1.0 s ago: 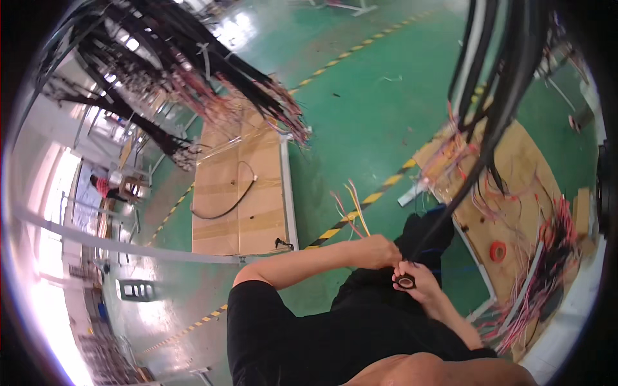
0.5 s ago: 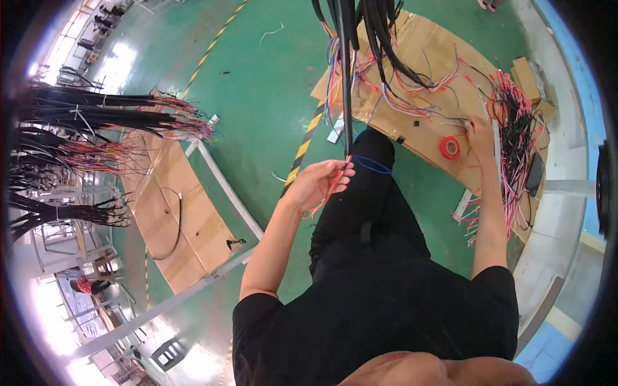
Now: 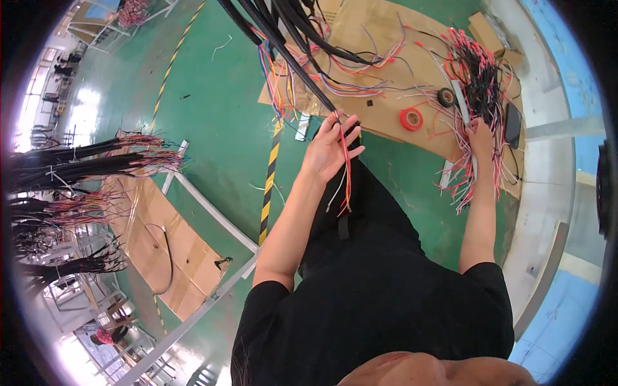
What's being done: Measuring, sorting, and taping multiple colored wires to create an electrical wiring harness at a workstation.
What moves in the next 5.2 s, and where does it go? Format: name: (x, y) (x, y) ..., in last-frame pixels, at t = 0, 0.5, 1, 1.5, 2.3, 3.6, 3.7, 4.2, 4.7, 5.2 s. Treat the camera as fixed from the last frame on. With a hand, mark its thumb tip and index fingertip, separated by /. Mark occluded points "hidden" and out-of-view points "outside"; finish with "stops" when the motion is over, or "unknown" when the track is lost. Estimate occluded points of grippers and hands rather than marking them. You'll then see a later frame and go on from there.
black-sleeved wiring harness with colored wires: (330, 108) (336, 108) (325, 121) (338, 124) (354, 147) (348, 134) stops
short black-sleeved red and white wire: hidden hidden hidden (545, 94) (348, 105) (348, 127) stops
left hand: (335, 124)/(341, 115) (340, 132)/(348, 126) (327, 142)/(337, 141) (340, 145)/(348, 144) (355, 170)/(365, 171) (340, 219)/(353, 225) (340, 224)/(352, 229) (342, 232)/(352, 236) stops
right hand: (468, 127)/(472, 122) (471, 118)/(477, 112) (485, 101)/(489, 105) (535, 92)/(532, 93) (354, 66)/(355, 70) (356, 132)/(351, 141) (357, 130)/(352, 139) (359, 130)/(354, 139) stops

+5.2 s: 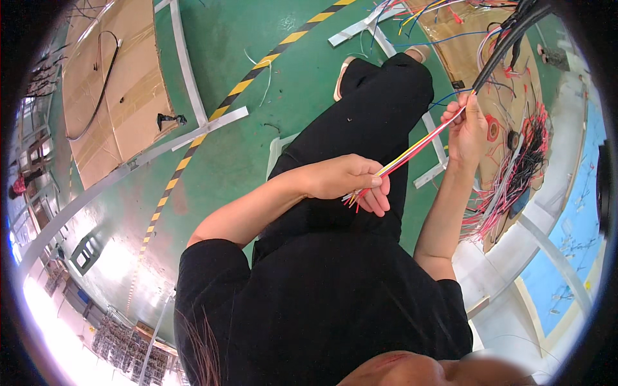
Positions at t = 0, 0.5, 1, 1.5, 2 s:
black-sleeved wiring harness with colored wires: (475, 91) (470, 90) (465, 96) (464, 95) (461, 92)
short black-sleeved red and white wire: (481, 84) (477, 84) (474, 94) (472, 91) (468, 86)
left hand: (382, 178)/(382, 194) (377, 180)/(375, 197) (366, 181)/(364, 195) (366, 179)/(365, 195) (368, 184)/(369, 198)
right hand: (474, 97)/(460, 102) (469, 98)/(454, 103) (455, 106)/(446, 98) (456, 102)/(446, 96) (453, 100)/(443, 98)

